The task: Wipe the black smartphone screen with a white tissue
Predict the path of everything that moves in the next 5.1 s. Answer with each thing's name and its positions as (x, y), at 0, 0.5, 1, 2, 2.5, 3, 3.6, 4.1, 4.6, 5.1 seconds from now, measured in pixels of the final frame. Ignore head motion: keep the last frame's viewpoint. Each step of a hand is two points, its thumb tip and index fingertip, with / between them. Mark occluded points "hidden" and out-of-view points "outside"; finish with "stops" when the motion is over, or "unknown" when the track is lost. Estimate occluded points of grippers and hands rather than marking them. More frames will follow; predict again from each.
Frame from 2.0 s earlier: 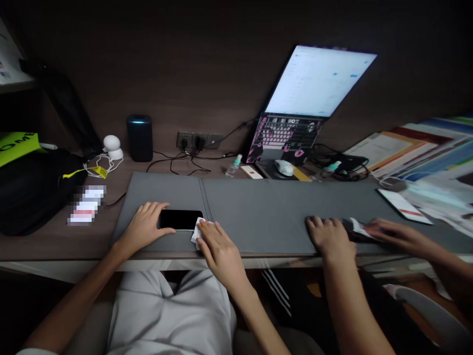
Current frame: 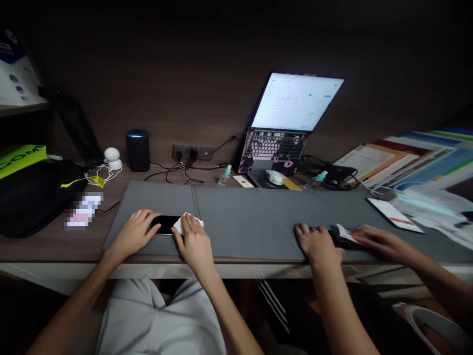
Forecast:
white tissue: (186, 224) (183, 225) (181, 221) (174, 218) (165, 224) (156, 223) (193, 231) (191, 230) (190, 231) (193, 221)
left hand: (158, 225)/(160, 216) (165, 234)/(161, 216) (161, 234)/(160, 214) (155, 219)/(158, 211) (141, 221)/(152, 206) (140, 217)/(149, 206) (144, 218)/(152, 209) (148, 218)/(155, 211) (162, 233)/(161, 216) (161, 229)/(160, 214)
right hand: (174, 229)/(183, 216) (174, 232)/(179, 219) (173, 227)/(174, 217) (162, 228)/(166, 216) (155, 236)/(158, 221) (147, 232)/(150, 218) (191, 237)/(186, 226) (187, 237)/(186, 226) (184, 237)/(186, 225) (190, 228)/(186, 218)

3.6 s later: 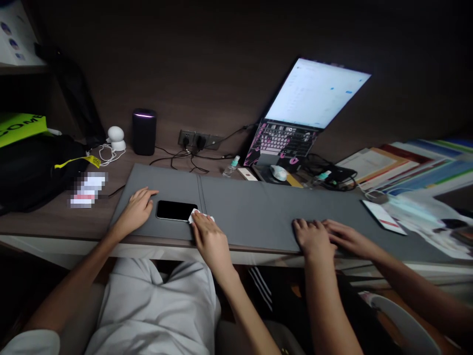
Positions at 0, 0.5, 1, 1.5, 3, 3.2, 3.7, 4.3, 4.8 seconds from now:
white tissue: (197, 217) (195, 216) (195, 217) (197, 208) (197, 208) (197, 206) (219, 201) (200, 199) (200, 202)
left hand: (149, 201)/(156, 193) (152, 202)/(159, 195) (166, 217)/(166, 200) (165, 213)/(165, 199) (166, 192)/(173, 194) (170, 199)/(173, 195) (170, 211)/(176, 191) (156, 177)/(160, 182) (158, 180)/(163, 187)
right hand: (196, 223)/(190, 212) (191, 222)/(190, 212) (189, 222)/(190, 211) (195, 214)/(191, 204) (195, 211)/(192, 204) (195, 210)/(192, 202) (220, 199)/(214, 197) (203, 195)/(199, 194) (195, 205)/(194, 194)

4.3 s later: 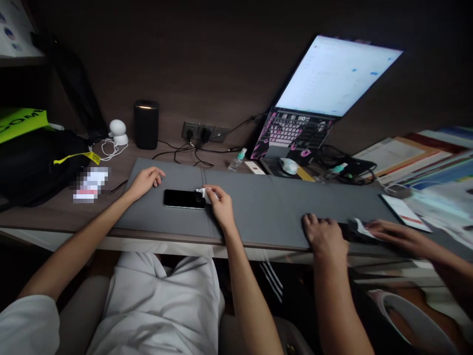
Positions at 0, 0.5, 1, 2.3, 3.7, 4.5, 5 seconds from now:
white tissue: (203, 193) (204, 196) (205, 193) (204, 193) (204, 193) (196, 199) (194, 203)
left hand: (158, 170)/(163, 176) (161, 174)/(165, 181) (162, 177)/(165, 183) (167, 183)/(170, 183) (161, 184)/(169, 176) (162, 184)/(170, 181) (164, 182)/(170, 182)
right hand: (207, 189)/(202, 188) (198, 200)/(197, 189) (200, 198)/(201, 187) (200, 197)/(200, 189) (203, 194)/(199, 189) (197, 203)/(198, 195) (193, 203)/(199, 195)

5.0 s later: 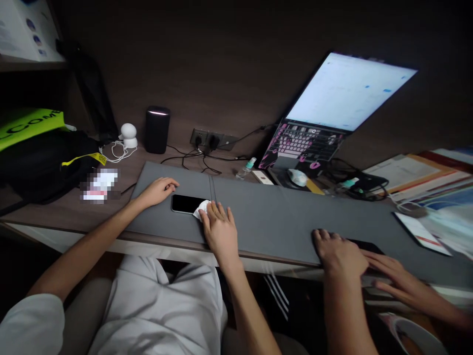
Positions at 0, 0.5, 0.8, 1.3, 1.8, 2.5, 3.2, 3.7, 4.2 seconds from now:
white tissue: (202, 209) (208, 206) (206, 213) (203, 207) (204, 209) (203, 206) (203, 202) (232, 205) (220, 200)
black smartphone: (192, 205) (192, 205) (192, 205) (192, 205) (192, 205) (192, 205) (192, 205) (192, 204) (188, 195)
left hand: (172, 186)/(178, 186) (173, 188)/(178, 189) (173, 188)/(178, 190) (172, 188)/(177, 189) (172, 188)/(177, 190) (173, 188)/(177, 190) (176, 191)/(180, 190) (179, 210)/(186, 186) (177, 204)/(181, 183)
right hand: (202, 209)/(207, 201) (208, 211)/(211, 203) (210, 215)/(210, 204) (197, 213)/(207, 201) (198, 213)/(207, 202) (198, 211)/(207, 201) (200, 206)/(206, 197) (234, 204)/(229, 199) (225, 205)/(220, 200)

